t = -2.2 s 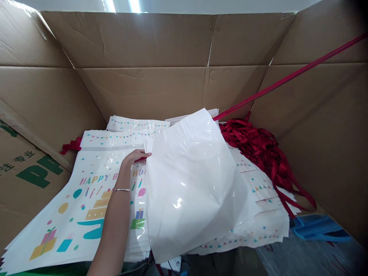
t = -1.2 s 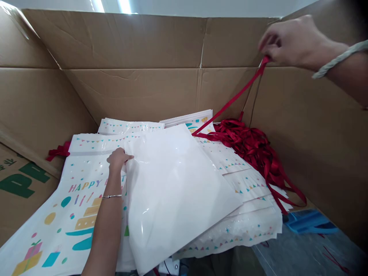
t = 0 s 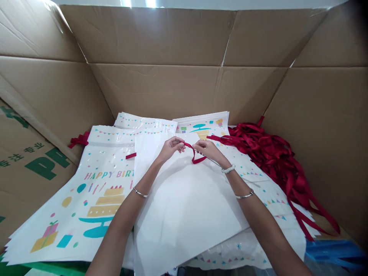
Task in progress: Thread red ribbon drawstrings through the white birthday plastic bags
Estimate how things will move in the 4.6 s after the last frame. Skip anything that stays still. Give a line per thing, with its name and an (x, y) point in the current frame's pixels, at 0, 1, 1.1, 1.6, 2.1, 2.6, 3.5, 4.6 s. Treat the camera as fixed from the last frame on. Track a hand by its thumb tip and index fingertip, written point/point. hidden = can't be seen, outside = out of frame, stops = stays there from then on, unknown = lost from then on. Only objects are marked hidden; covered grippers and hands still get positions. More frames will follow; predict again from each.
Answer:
white plastic bag: (184, 203) (188, 202) (187, 201) (185, 202) (184, 200) (170, 175) (168, 168) (170, 167)
red ribbon drawstring: (194, 157) (191, 145) (192, 145) (195, 154) (205, 152) (236, 157) (237, 160) (236, 162)
thin metal threading rod: (221, 166) (239, 178) (240, 178) (244, 186) (251, 176) (275, 179) (285, 181) (280, 185)
left hand: (185, 144)/(183, 143) (188, 144)/(185, 142) (188, 142)/(186, 142) (188, 142)/(190, 144) (197, 154)/(191, 150) (190, 173)/(195, 163) (215, 156)/(210, 156) (219, 158)/(215, 157)
right hand: (193, 145)/(196, 151) (193, 149)/(196, 148) (193, 148)/(197, 149) (190, 147)/(189, 146) (205, 138)/(204, 142) (239, 129)/(236, 132) (240, 130)/(236, 133) (237, 130)/(234, 134)

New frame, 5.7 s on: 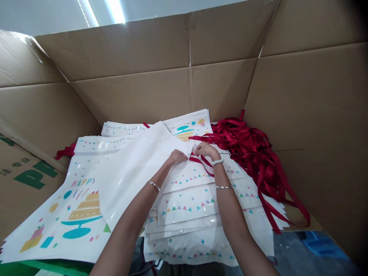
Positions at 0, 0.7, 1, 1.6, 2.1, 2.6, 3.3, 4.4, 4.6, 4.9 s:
red ribbon drawstring: (201, 162) (201, 165) (200, 165) (201, 164) (202, 165) stops
thin metal threading rod: (241, 153) (237, 156) (236, 156) (233, 151) (241, 145) (242, 148) (242, 150) (249, 154) stops

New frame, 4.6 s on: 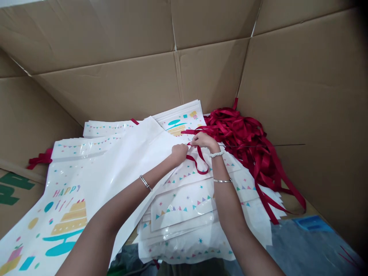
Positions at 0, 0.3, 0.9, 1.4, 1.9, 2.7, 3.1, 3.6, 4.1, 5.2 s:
thin metal threading rod: (246, 146) (244, 145) (235, 144) (229, 145) (227, 146) (229, 145) (230, 144) (240, 138) (240, 136) (243, 135)
left hand: (187, 154)/(187, 155) (182, 154)/(181, 155) stops
right hand: (192, 144)/(194, 148) (191, 145)/(193, 148) (190, 150)/(189, 152) (187, 149)/(187, 152) (186, 150)/(187, 153) (186, 150)/(188, 153) (187, 151)/(189, 153) (189, 151)/(189, 153) (189, 152)/(188, 153) (190, 153)/(188, 151)

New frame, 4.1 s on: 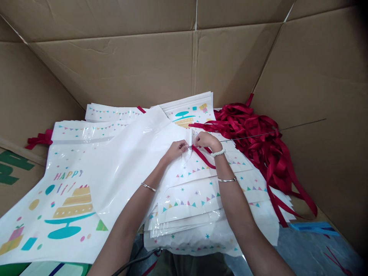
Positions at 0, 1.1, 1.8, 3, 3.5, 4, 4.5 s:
white plastic bag: (138, 161) (138, 161) (139, 162) (137, 168) stops
red ribbon drawstring: (202, 156) (203, 157) (207, 156) (212, 155) (218, 152) (218, 155) (218, 158)
thin metal threading rod: (257, 134) (260, 133) (248, 154) (221, 159) (226, 162) (227, 163) (232, 167)
left hand: (189, 146)/(187, 149) (189, 147)/(189, 149) (187, 148)/(190, 148) (186, 154)/(192, 150) stops
right hand: (199, 146)/(197, 147) (199, 148)/(197, 146) (196, 150)/(198, 152) (209, 146)/(216, 154) (238, 146)/(236, 149) (241, 168)/(239, 160) (248, 176)/(248, 180)

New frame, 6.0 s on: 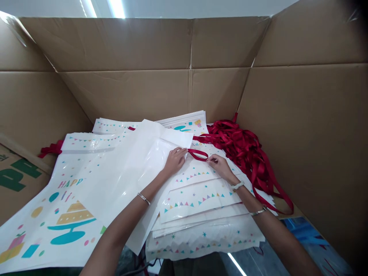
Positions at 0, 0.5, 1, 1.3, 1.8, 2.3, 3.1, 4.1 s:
white plastic bag: (137, 178) (126, 185) (126, 188) (127, 188) (129, 187) (128, 190) (132, 189) (132, 190)
red ribbon drawstring: (198, 155) (192, 152) (187, 150) stops
thin metal threading rod: (204, 160) (195, 157) (190, 154) (183, 155) (195, 153) (191, 152) hidden hidden
left hand: (183, 158)/(189, 151) (183, 157)/(181, 151) (179, 157)/(180, 159) (178, 156)/(179, 159) (178, 156)/(179, 160) stops
right hand: (208, 161)/(208, 162) (201, 156)/(202, 157) (193, 152)/(193, 153) (186, 152)/(185, 152) (197, 153)/(197, 155) (192, 152)/(193, 154) (187, 154)/(188, 156) (188, 159)/(187, 160)

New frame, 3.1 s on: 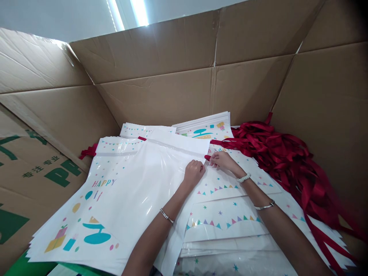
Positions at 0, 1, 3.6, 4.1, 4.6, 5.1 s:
white plastic bag: (152, 195) (152, 196) (179, 197) stops
red ribbon drawstring: (208, 158) (208, 157) (142, 142) (145, 143) stops
left hand: (201, 165)/(201, 170) (201, 165)/(201, 170) (142, 143)/(138, 142) (142, 143)/(141, 144) stops
right hand: (209, 161)/(211, 163) (211, 166)/(210, 168) (213, 154)/(211, 156) (213, 152)/(213, 154) (213, 152)/(214, 154) (214, 151)/(216, 154)

